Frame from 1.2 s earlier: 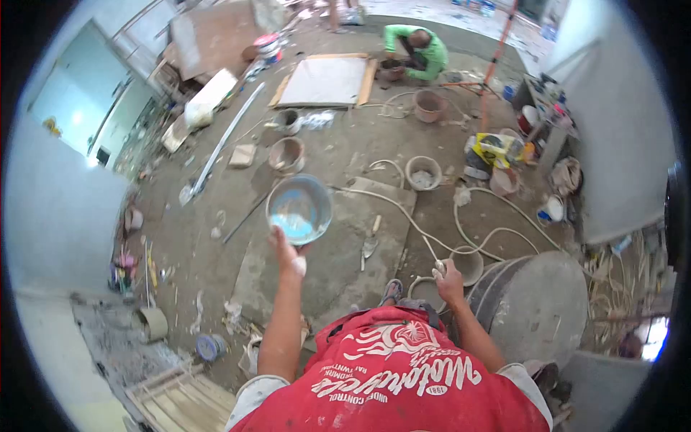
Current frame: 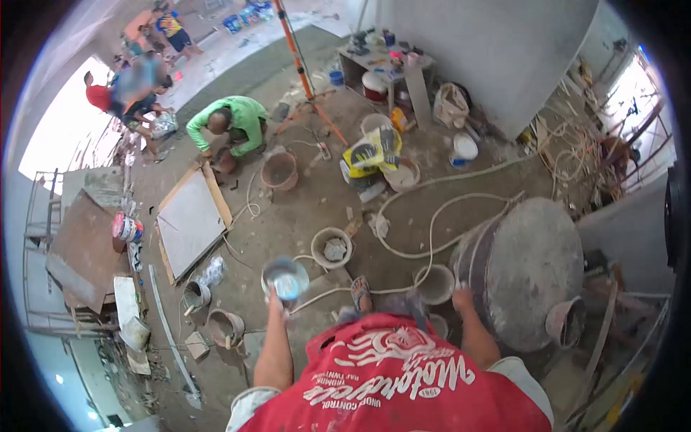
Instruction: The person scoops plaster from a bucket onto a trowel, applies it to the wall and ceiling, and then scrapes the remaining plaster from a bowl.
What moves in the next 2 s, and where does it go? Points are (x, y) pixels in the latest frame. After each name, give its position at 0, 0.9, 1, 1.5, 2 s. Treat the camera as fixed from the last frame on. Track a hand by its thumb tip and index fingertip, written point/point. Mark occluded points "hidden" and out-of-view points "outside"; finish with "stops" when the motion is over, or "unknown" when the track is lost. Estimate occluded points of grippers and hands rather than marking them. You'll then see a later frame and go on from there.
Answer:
blue plastic bowl: (285, 280) (438, 139) (446, 131) (457, 98) (441, 81)
plaster-covered putty knife: hidden (475, 127) (473, 118) (485, 98) (460, 71)
left hand: (270, 281)/(277, 281) (412, 106)/(419, 122) (424, 99)/(430, 117) (418, 99)/(421, 112) (404, 147)/(405, 160)
right hand: (451, 287)/(458, 284) (472, 136)/(471, 138) (473, 127)/(470, 129) (477, 98)/(476, 102) (455, 73)/(454, 77)

